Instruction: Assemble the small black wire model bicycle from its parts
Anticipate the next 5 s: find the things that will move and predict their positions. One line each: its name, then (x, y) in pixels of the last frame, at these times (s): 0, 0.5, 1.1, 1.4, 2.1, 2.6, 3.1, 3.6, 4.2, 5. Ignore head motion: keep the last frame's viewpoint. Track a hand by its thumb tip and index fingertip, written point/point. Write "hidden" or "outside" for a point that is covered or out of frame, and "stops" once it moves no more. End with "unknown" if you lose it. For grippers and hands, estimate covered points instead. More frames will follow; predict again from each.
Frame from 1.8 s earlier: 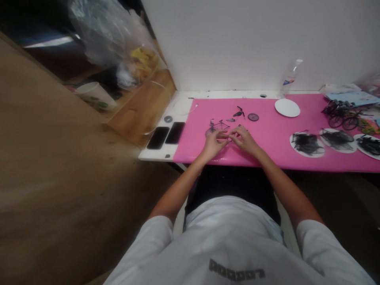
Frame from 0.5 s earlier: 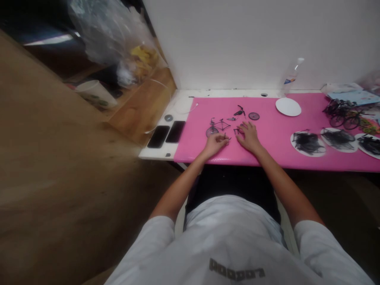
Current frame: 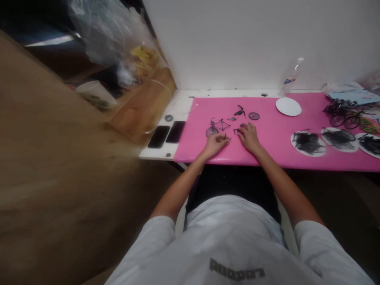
right hand: (238, 133)/(236, 131) (239, 132)/(236, 131) (246, 126)/(244, 131) (246, 129)/(242, 127) (238, 134)/(237, 135) (238, 132)/(237, 133) (235, 137)/(234, 136) stops

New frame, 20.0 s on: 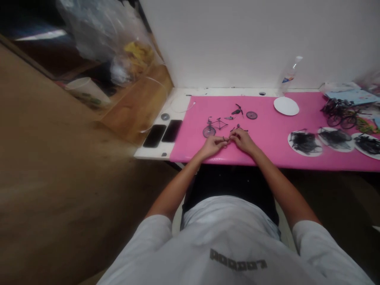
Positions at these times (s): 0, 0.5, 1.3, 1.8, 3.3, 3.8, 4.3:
right hand: (231, 137)/(230, 138) (232, 137)/(230, 139) (231, 136)/(230, 138) (230, 136)/(230, 138) (251, 127)/(257, 114) (246, 126)/(251, 115) (241, 116)/(240, 113)

